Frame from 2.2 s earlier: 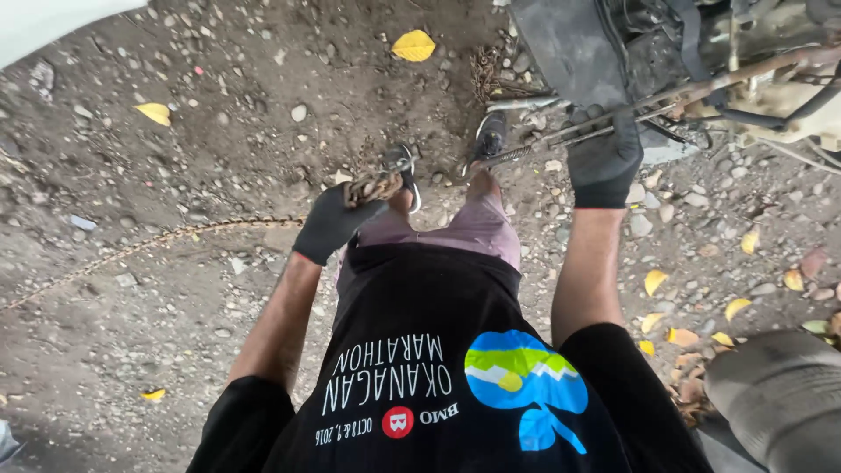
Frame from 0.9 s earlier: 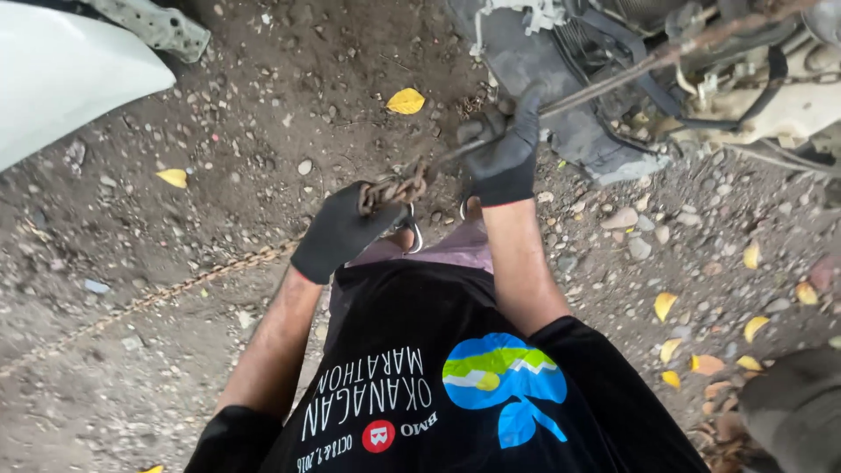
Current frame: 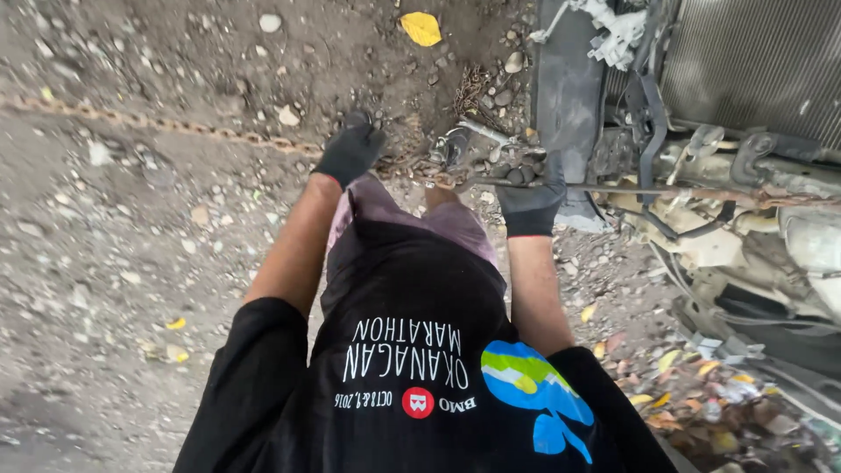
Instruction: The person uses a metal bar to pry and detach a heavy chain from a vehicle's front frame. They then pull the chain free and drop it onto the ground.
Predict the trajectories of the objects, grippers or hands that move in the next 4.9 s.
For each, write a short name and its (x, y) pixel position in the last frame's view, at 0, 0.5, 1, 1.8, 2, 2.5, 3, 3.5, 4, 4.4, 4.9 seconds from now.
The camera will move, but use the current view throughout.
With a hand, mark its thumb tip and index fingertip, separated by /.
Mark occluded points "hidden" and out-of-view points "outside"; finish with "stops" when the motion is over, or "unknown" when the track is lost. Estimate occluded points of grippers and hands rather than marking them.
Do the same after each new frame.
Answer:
long rusty chain: (276, 142) (245, 157) (221, 168) (256, 172) (263, 144) (258, 157) (267, 187) (298, 179) (270, 168) (222, 183) (205, 192)
silver turnbuckle: (440, 142) (421, 144) (431, 151) (402, 172) (428, 151) (400, 153) (421, 178) (427, 149) (428, 119) (378, 132) (325, 144)
cable puller with hook: (637, 192) (620, 191) (616, 199) (621, 206) (609, 199) (626, 201) (629, 207) (655, 223) (651, 191) (623, 168) (616, 171)
small metal shackle with pin: (451, 169) (454, 173) (455, 182) (447, 198) (448, 184) (445, 188) (441, 196) (456, 190) (401, 133) (358, 158) (313, 184)
left hand: (382, 134)/(374, 132) (357, 145)/(346, 155) (332, 171)/(309, 184) (387, 221)/(363, 182) (399, 189)/(382, 168) (369, 180)/(371, 169) (409, 206)/(394, 196) (434, 190)/(416, 188) (363, 147)/(358, 168) (317, 168)/(320, 185) (307, 179)/(318, 183)
right hand: (561, 151)/(543, 171) (579, 148)/(555, 173) (593, 157)/(559, 184) (590, 171)/(560, 199) (581, 158)/(553, 187) (589, 153)/(560, 183) (575, 172)/(550, 193) (513, 177)/(490, 179) (518, 171)/(503, 175) (533, 145)/(520, 149) (299, 218)/(291, 208)

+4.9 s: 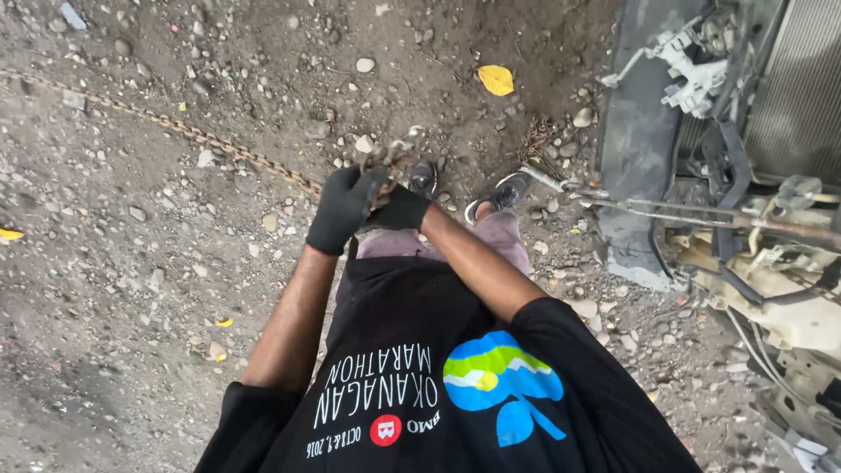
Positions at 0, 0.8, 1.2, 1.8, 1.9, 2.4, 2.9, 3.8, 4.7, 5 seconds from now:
long rusty chain: (289, 175) (270, 156) (227, 160) (196, 169) (158, 163) (122, 183) (118, 196) (138, 200) (160, 196) (147, 206)
silver turnbuckle: (398, 150) (369, 136) (293, 118) (254, 148) (225, 146) (203, 203) (183, 180) (237, 214) hidden hidden
small metal shackle with pin: (381, 184) (354, 170) (314, 183) (271, 179) (240, 175) (200, 176) (195, 184) (229, 188) (251, 191) (239, 204)
left hand: (377, 170)/(386, 178) (335, 186)/(333, 184) (287, 188)/(279, 170) (244, 183)/(249, 174) (239, 191)/(204, 159) (163, 162)/(196, 173) (154, 186)/(173, 185) (198, 187)/(217, 192) (212, 184)/(226, 198) (214, 188)/(231, 196)
right hand: (361, 218)/(356, 208) (367, 178)/(361, 178) (330, 189)/(324, 189) (288, 183)/(289, 187) (266, 184)/(262, 188) (210, 177)/(221, 192) (213, 185)/(210, 184) (236, 196)/(247, 187) (269, 197)/(281, 203) (252, 200)/(254, 220)

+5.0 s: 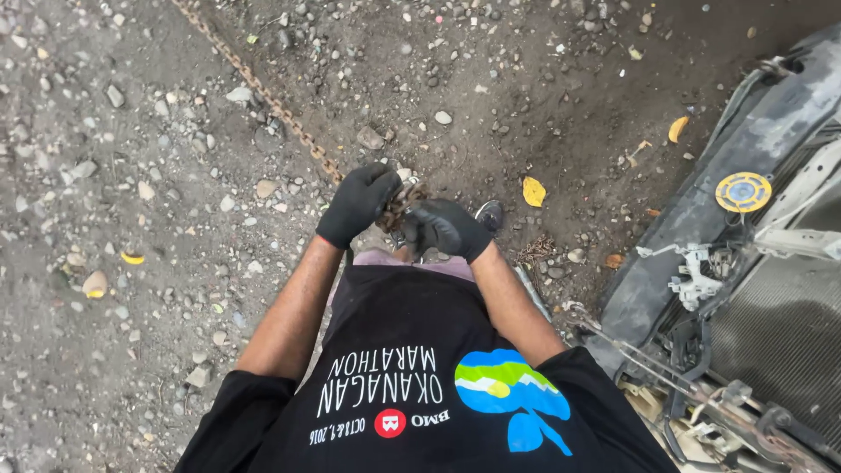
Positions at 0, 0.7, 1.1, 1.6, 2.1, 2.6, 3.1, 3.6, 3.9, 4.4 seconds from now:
long rusty chain: (319, 155) (326, 153) (333, 160) (326, 163) (329, 161) (332, 160) (329, 170) (335, 166) stops
silver turnbuckle: hidden hidden hidden hidden hidden hidden hidden (410, 185) (430, 175) (401, 206)
small metal shackle with pin: (401, 201) (400, 199) (404, 204) (402, 206) (400, 209) (403, 205) (405, 207) (415, 201) stops
left hand: (392, 177)/(391, 189) (390, 175)/(387, 186) (397, 179)/(396, 187) (392, 180)/(394, 186) (395, 183)/(394, 189) (399, 180)/(397, 186) (395, 178)/(393, 189) (396, 171)/(394, 184) (404, 166)/(400, 177) (390, 160)/(386, 173)

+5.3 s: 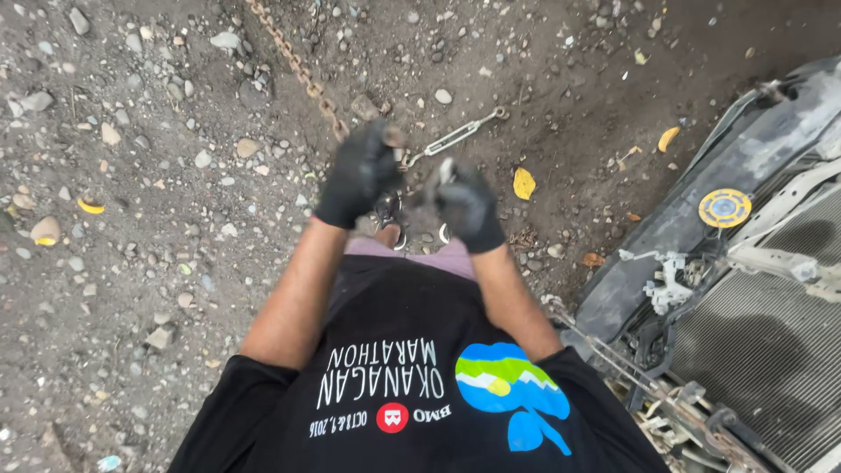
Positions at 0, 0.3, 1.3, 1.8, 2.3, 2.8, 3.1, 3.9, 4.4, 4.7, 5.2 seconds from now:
long rusty chain: (328, 112) (312, 60) (312, 60) (322, 75) (321, 98) (305, 98) (247, 161) (327, 230) (357, 234) (441, 219) (525, 211)
small metal shackle with pin: (444, 173) (479, 149) hidden hidden hidden hidden hidden hidden hidden hidden (465, 230)
left hand: (404, 151)/(399, 140) (427, 141)/(425, 117) (337, 214)/(335, 215) (301, 192)/(304, 192) (304, 185)/(308, 183) (299, 198)/(304, 195) (223, 247)/(232, 243) (246, 142)/(249, 142) (160, 110)/(164, 132) (315, 65)/(321, 87) (466, 212)/(459, 202)
right hand: (446, 188)/(435, 178) (487, 162)/(474, 157) (386, 152)/(385, 148) (364, 142)/(369, 120) (353, 168)/(367, 154) (355, 174)/(358, 177) (286, 248)/(285, 245) (384, 271)/(379, 260) (428, 282)/(420, 278) (468, 270)/(465, 265) (457, 229)/(457, 238)

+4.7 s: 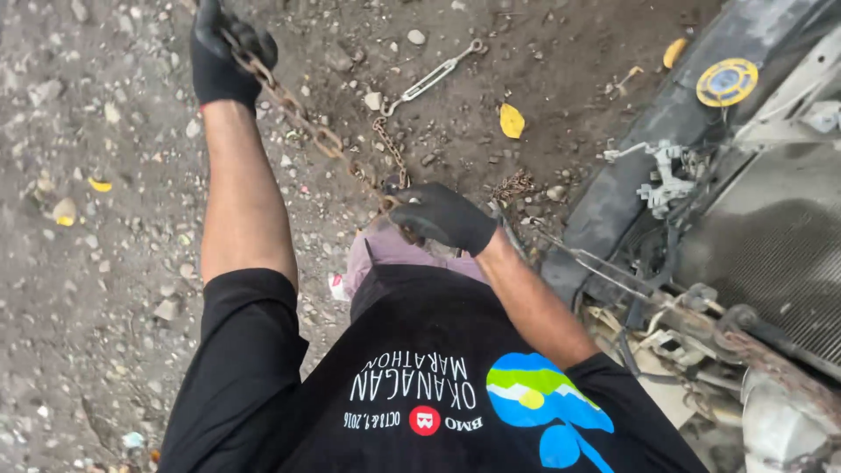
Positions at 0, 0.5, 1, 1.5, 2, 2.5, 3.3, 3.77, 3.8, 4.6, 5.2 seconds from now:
long rusty chain: (322, 138) (367, 122) (338, 166) (307, 187) (300, 174) (316, 177) (314, 167) (331, 202) (330, 202) (420, 139) (403, 150)
cable puller with hook: (637, 289) (637, 289) (637, 289) (637, 289) (637, 289) (637, 289) (637, 289) (637, 289) (637, 289) (584, 221) (575, 219)
small metal shackle with pin: hidden (400, 175) (400, 185) (362, 188) (341, 201) (346, 192) (335, 193) (329, 194) (328, 191) (433, 145) (410, 149)
left hand: outside/(215, 17) (401, 153)/(397, 145) (371, 172)/(368, 176) (327, 189)/(351, 192) (314, 188)/(357, 182) (331, 194)/(366, 190) (336, 198)/(362, 193) (307, 190)/(338, 180) (310, 188)/(341, 176) (412, 144)/(446, 132) (391, 151)/(423, 131)
right hand: (399, 222)/(398, 217) (387, 172)/(392, 186) (402, 204)/(388, 175) (367, 206)/(359, 180) (346, 216)/(355, 207) (330, 199)/(359, 196) (321, 186)/(331, 188) (415, 207)/(417, 190) (442, 210)/(443, 194) (560, 229)/(568, 230) (552, 220)/(566, 215)

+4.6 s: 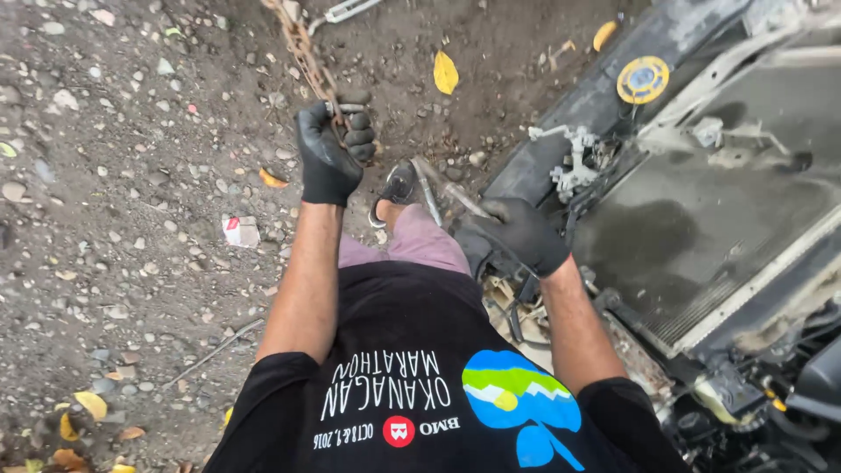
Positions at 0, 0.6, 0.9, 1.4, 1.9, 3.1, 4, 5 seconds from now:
long rusty chain: (328, 100) (303, 110) (286, 132) (272, 131) (294, 138) (350, 110) (384, 91) (385, 83)
cable puller with hook: (493, 217) (487, 206) (565, 288) (550, 286) (553, 287) (424, 233) (459, 199) (444, 173)
small metal shackle with pin: (346, 108) (317, 107) (293, 121) (279, 120) (301, 124) (360, 90) (382, 48) (377, 49)
left hand: (320, 102)/(362, 95) (292, 106)/(334, 89) (268, 117)/(309, 105) (254, 117)/(297, 102) (273, 121)/(311, 112) (325, 82)/(381, 69) (352, 48)/(409, 17) (352, 44)/(391, 53)
right hand: (469, 223)/(476, 223) (465, 205)/(478, 200) (474, 221)/(480, 217) (469, 242)/(475, 237) (452, 234)/(459, 231) (410, 221)/(417, 137) (424, 184)/(437, 169) (426, 170)/(424, 157)

